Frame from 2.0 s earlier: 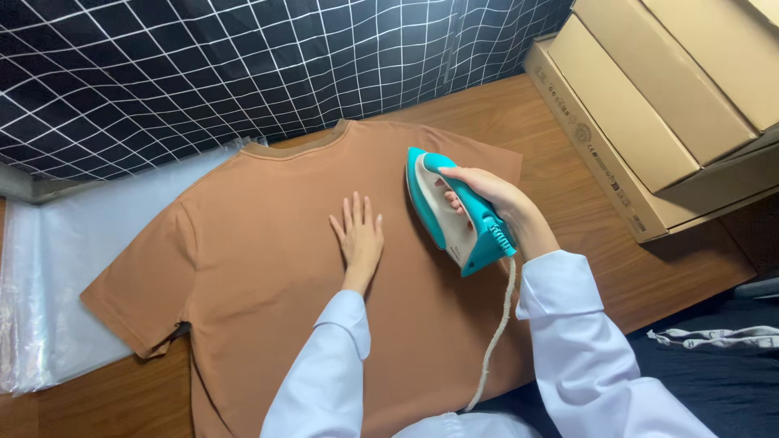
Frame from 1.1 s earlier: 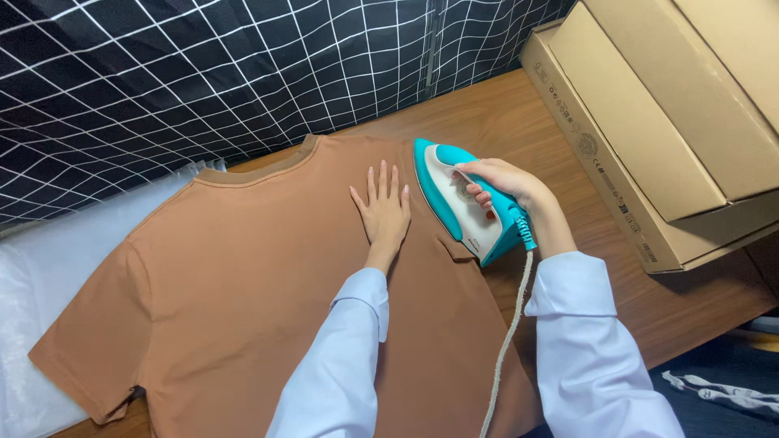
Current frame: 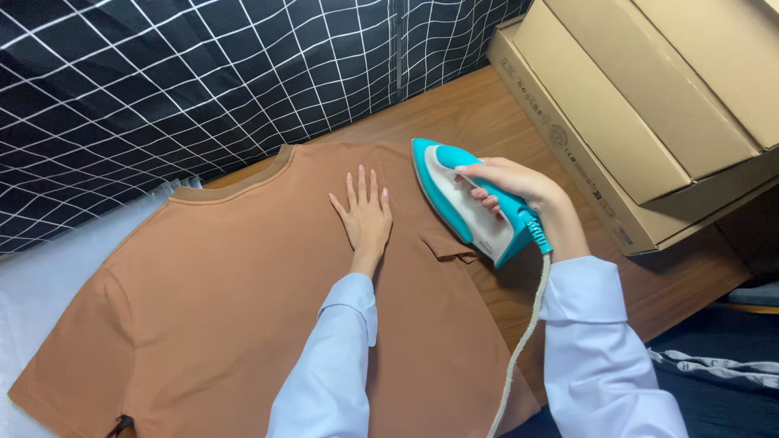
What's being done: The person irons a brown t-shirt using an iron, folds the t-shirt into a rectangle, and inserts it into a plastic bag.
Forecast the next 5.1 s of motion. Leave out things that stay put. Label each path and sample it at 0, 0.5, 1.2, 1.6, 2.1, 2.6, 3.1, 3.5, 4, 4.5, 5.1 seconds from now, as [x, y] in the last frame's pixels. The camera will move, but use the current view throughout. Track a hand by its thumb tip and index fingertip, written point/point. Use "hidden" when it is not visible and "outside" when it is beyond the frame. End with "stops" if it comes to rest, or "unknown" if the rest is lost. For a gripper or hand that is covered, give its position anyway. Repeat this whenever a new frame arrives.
teal and white iron: [472, 202] [436, 192] [498, 195] [504, 256] [343, 393] [369, 379] [403, 365] outside [408, 425] [465, 410] outside
left hand: [386, 192]/[373, 172] [385, 190]/[373, 170] [386, 192]/[374, 173] [367, 221]/[363, 206] [278, 334]/[269, 312] [268, 344]/[260, 323] [268, 347]/[260, 325] [262, 346]/[260, 329] [264, 347]/[262, 329] [268, 347]/[265, 333] [349, 418]/[338, 396]
right hand: [456, 170]/[458, 178] [417, 156]/[424, 163] [482, 158]/[491, 167] [480, 227]/[485, 232] [312, 369]/[322, 369] [346, 340]/[353, 344] [410, 313]/[393, 322] [294, 420]/[299, 430] [406, 379]/[399, 389] [472, 360]/[458, 369] outside

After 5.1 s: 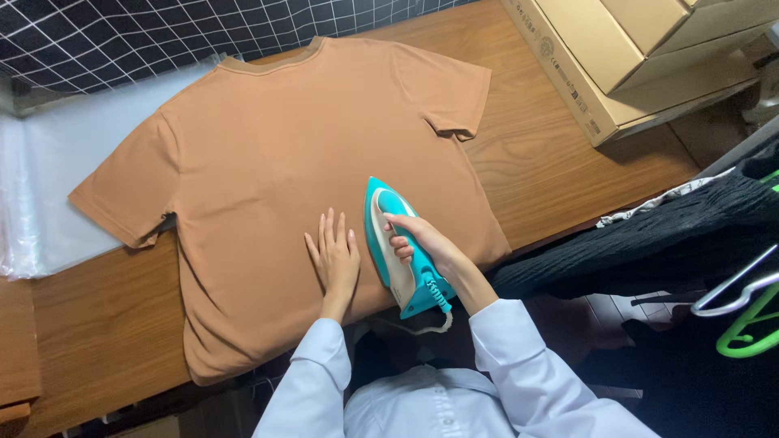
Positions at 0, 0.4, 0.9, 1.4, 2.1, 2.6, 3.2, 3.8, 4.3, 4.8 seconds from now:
teal and white iron: [402, 249] [463, 251] [509, 259] [457, 250] [406, 286] [279, 341] [218, 378] [359, 279] [301, 286] [222, 316]
left hand: [351, 234]/[344, 216] [351, 234]/[343, 216] [350, 234]/[339, 216] [477, 240]/[480, 250] [428, 267]/[423, 271] [264, 317]/[267, 323] [203, 347]/[206, 353] [375, 244]/[375, 259] [288, 253]/[305, 271] [192, 284]/[217, 294]
right hand: [386, 214]/[385, 228] [454, 216]/[452, 227] [504, 217]/[499, 227] [487, 215]/[452, 222] [443, 245]/[440, 228] [441, 246]/[440, 224] [440, 244]/[441, 222] [385, 232]/[378, 218] [379, 232]/[373, 216] [378, 232]/[370, 216]

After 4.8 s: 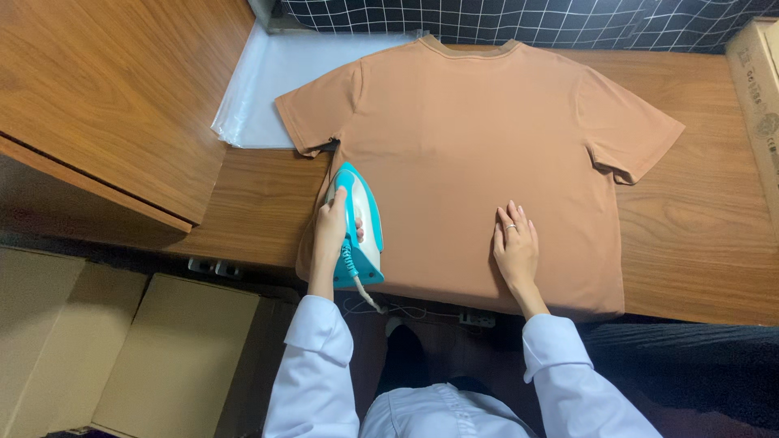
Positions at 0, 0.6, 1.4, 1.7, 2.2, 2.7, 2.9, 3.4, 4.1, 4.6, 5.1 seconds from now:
teal and white iron: [353, 226] [433, 196] [413, 161] [395, 156] [360, 158] [409, 151] [430, 144] [418, 111] [364, 105] [438, 91] [417, 81]
left hand: [347, 191]/[356, 209] [455, 163]/[455, 178] [439, 131]/[437, 152] [405, 123]/[409, 147] [358, 119]/[364, 142] [424, 112]/[425, 131] [452, 106]/[451, 126] [436, 67]/[436, 90] [380, 64]/[384, 86] [464, 62]/[460, 84] [428, 40]/[429, 63]
right hand: [498, 228]/[498, 211] [487, 192]/[485, 172] [484, 169]/[488, 151] [485, 167]/[487, 149] [484, 170]/[486, 152] [452, 154]/[456, 136] [470, 139]/[474, 113] [468, 130]/[477, 111] [460, 130]/[475, 113] [474, 102]/[481, 85] [465, 100]/[477, 84]

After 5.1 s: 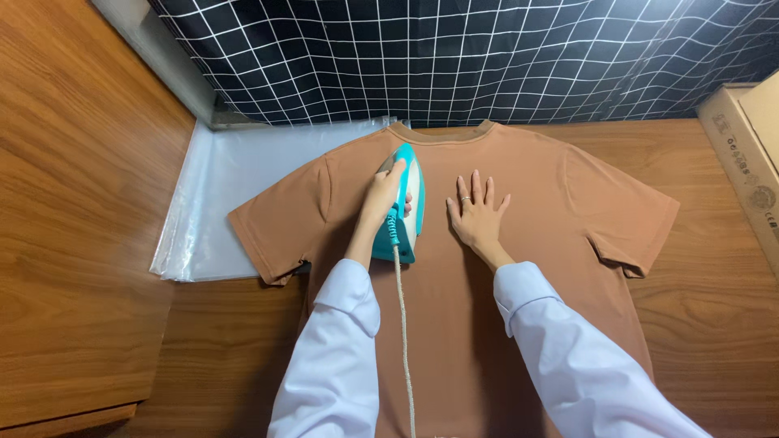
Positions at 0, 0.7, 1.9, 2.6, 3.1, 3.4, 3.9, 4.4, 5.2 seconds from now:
teal and white iron: [398, 204] [355, 215] [373, 201] [351, 217] [343, 241] [373, 270] [350, 306] [291, 305] [265, 225]
left hand: [406, 162]/[409, 181] [365, 167]/[374, 184] [369, 159]/[378, 176] [350, 167]/[362, 190] [344, 192]/[347, 207] [370, 226]/[377, 240] [340, 263]/[352, 274] [286, 245]/[289, 260] [256, 186]/[269, 196]
right hand: [449, 201]/[459, 180] [446, 201]/[458, 180] [446, 202]/[457, 182] [446, 203]/[458, 182] [437, 217]/[440, 196] [406, 253]/[398, 232] [396, 259]/[396, 236] [388, 253]/[396, 232] [338, 236]/[340, 214]

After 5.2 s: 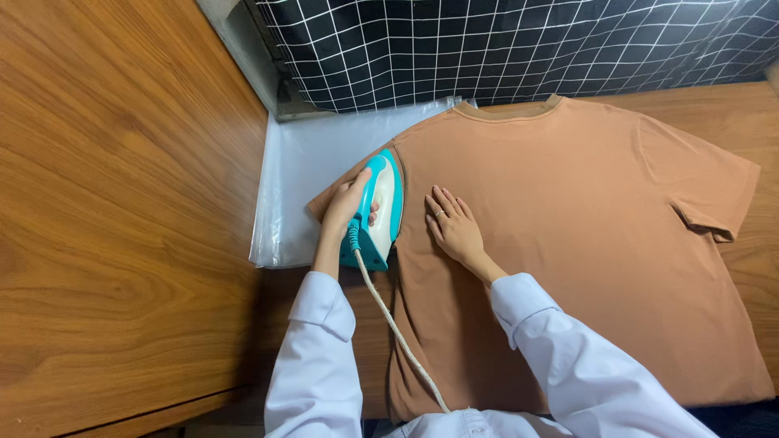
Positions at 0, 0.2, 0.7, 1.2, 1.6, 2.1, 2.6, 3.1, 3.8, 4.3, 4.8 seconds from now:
teal and white iron: [372, 211] [370, 211] [348, 224] [323, 242] [365, 231] [372, 206] [364, 209] [342, 227] [316, 258] [286, 263] [266, 223]
left hand: [368, 171]/[370, 182] [372, 173]/[372, 182] [347, 183]/[347, 190] [333, 193]/[334, 204] [371, 187]/[369, 210] [373, 163]/[376, 182] [364, 170]/[366, 174] [335, 189]/[339, 200] [309, 218]/[315, 235] [307, 265]/[298, 268] [314, 260]/[295, 260]

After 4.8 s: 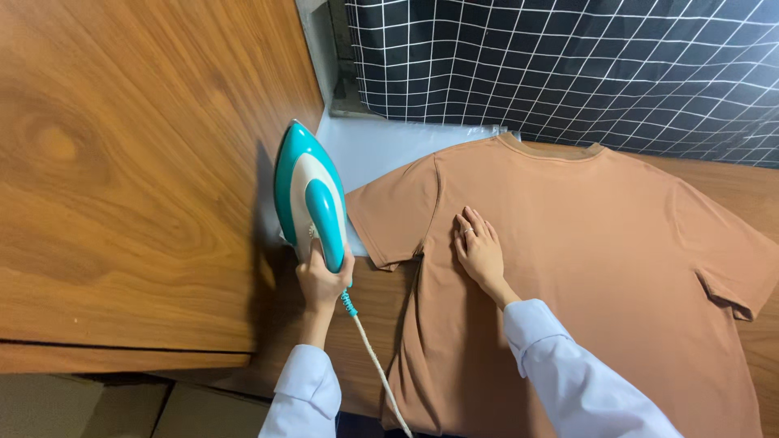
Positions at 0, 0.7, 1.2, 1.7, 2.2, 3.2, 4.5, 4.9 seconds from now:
teal and white iron: [312, 201] [318, 268] stops
brown t-shirt: [562, 286] [562, 286] [562, 286] [562, 286] [562, 286] [559, 290] [594, 308] [594, 308]
left hand: [345, 246]/[327, 243] [340, 303]/[320, 301] [396, 386]/[390, 382] [397, 425]/[382, 426] [395, 382]/[375, 378] [390, 309]/[384, 305] [589, 377]/[585, 354] [523, 376]/[508, 339]
right hand: [457, 237]/[457, 218] [510, 299]/[500, 289] outside/[649, 420] outside outside outside [584, 376]/[583, 348] [669, 378]/[682, 352]

